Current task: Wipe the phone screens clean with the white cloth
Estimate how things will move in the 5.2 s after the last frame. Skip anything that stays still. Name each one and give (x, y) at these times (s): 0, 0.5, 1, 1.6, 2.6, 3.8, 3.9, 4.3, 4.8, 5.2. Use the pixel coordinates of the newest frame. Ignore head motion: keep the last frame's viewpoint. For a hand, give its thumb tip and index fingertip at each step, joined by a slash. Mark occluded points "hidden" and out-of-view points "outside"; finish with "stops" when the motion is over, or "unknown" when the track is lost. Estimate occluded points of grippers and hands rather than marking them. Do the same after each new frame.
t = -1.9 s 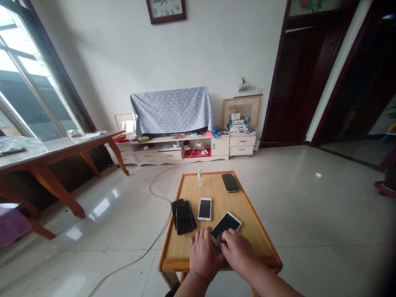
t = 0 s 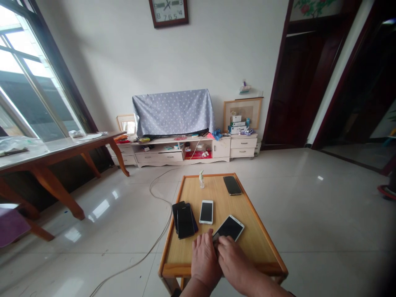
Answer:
small white cloth: (217, 243) (215, 232) (218, 235) (235, 226) (232, 222) (224, 236) (235, 222) (233, 232) (235, 224) (220, 236)
right hand: (223, 244)/(215, 244) (222, 239)/(214, 237) (225, 239)/(218, 237) (239, 233)/(233, 231) (230, 233)/(227, 231) (226, 249)/(222, 237) (232, 239)/(230, 230) (233, 247)/(229, 237) (234, 237)/(231, 230) (220, 248)/(214, 239)

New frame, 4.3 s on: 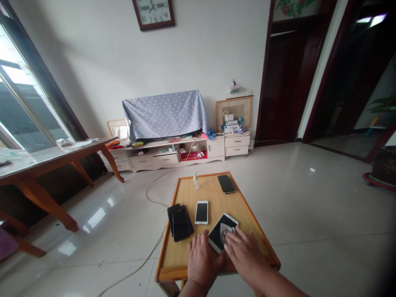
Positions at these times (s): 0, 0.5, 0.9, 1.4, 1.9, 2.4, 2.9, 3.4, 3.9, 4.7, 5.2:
small white cloth: (226, 232) (228, 223) (213, 237) (210, 233) (221, 234) (221, 238) (222, 239) (218, 240) (217, 235) (223, 224) (221, 221)
left hand: (217, 253)/(208, 233) (218, 253)/(209, 233) (211, 251)/(207, 233) (213, 249)/(211, 237) (224, 261)/(216, 248) (218, 257)/(208, 239) (218, 258)/(207, 242) (221, 265)/(207, 244) (219, 256)/(207, 244) (219, 256)/(208, 242) (219, 255)/(208, 241)
right hand: (227, 246)/(223, 237) (227, 237)/(225, 230) (214, 249)/(208, 240) (214, 242)/(210, 241) (239, 224)/(237, 219) (220, 252)/(216, 239) (223, 246)/(219, 239) (220, 237)/(218, 240) (220, 246)/(215, 246) (227, 227)/(225, 232) (223, 224)/(222, 228)

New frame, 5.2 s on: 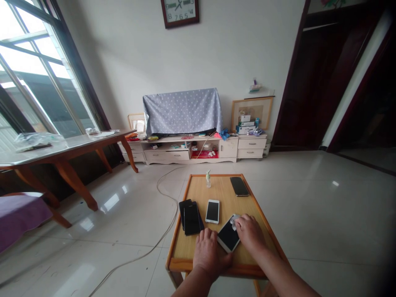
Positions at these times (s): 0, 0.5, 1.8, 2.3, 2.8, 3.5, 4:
small white cloth: (235, 222) (234, 219) (235, 231) (234, 220) (233, 217) (235, 236) (241, 222)
right hand: (236, 225)/(235, 230) (234, 219)/(233, 223) (240, 233)/(239, 237) (237, 226)/(235, 230) (235, 219)/(234, 223) (241, 237)/(240, 239) (243, 222)/(243, 222)

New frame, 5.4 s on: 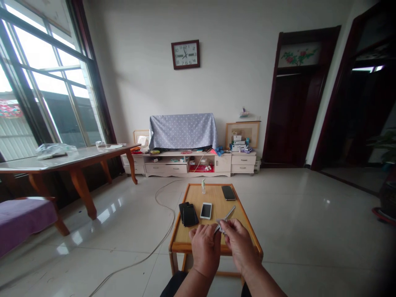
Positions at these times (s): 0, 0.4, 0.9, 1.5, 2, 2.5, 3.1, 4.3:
large white smartphone: (224, 222) (218, 220) (220, 224) (228, 234) (230, 239) (223, 239) (217, 239) (224, 245)
small white cloth: (221, 227) (214, 229) (213, 239) (233, 240) (252, 236) (237, 230) (230, 239) (225, 263)
left hand: (218, 231)/(219, 232) (213, 235)/(214, 235) (209, 240)/(213, 236) (220, 250)/(221, 241) (221, 262)/(224, 253) (217, 246)/(218, 241) (208, 240)/(210, 239) (214, 247)/(214, 248)
right hand: (224, 221)/(226, 225) (218, 222)/(222, 229) (213, 235)/(219, 240) (237, 227)/(235, 226) (250, 223)/(250, 224) (235, 229)/(243, 236) (231, 234)/(237, 242) (228, 250)/(237, 259)

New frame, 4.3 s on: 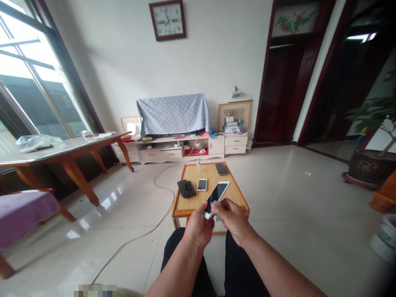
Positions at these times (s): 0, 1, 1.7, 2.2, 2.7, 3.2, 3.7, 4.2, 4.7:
large white smartphone: (216, 199) (218, 201) (217, 202) (217, 206) (219, 207) (217, 208) (216, 211) (220, 217) (215, 215)
small white cloth: (216, 209) (216, 209) (232, 196) (238, 203) (242, 208) (242, 212) (240, 215) (238, 201) (230, 201)
left hand: (208, 201)/(208, 204) (209, 203)/(209, 205) (211, 205)/(209, 204) (209, 205)/(208, 203) (207, 203)/(213, 201) (203, 203)/(211, 201) (203, 205)/(209, 204) (206, 212)/(210, 208) (201, 213)/(206, 208)
right hand: (218, 199)/(226, 207) (219, 202)/(223, 208) (231, 190)/(233, 198) (241, 190)/(238, 199) (242, 193)/(239, 202) (241, 195)/(239, 203) (239, 195)/(238, 205) (236, 199)/(238, 206) (230, 198)/(231, 205)

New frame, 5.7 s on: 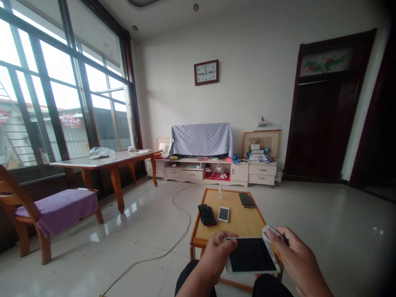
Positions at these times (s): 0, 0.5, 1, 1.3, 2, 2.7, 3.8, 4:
large white smartphone: (251, 255) (251, 254) (246, 245) (249, 248) (248, 248) (254, 244) (253, 245) (250, 247)
small white cloth: (270, 233) (253, 228) (253, 235) (252, 242) (257, 230) (268, 224) (266, 232) (253, 236)
left hand: (237, 244)/(237, 241) (246, 242)/(245, 238) (237, 236)/(236, 231) (241, 240)/(239, 234) (239, 239)/(238, 233) (251, 240)/(249, 239) (254, 248)/(255, 247) (255, 247)/(253, 248)
right hand: (270, 233)/(270, 232) (260, 236)/(260, 237) (266, 239)/(265, 232) (257, 244)/(254, 243) (258, 232)/(257, 234) (274, 222)/(269, 226) (265, 226)/(264, 232) (260, 236)/(257, 240)

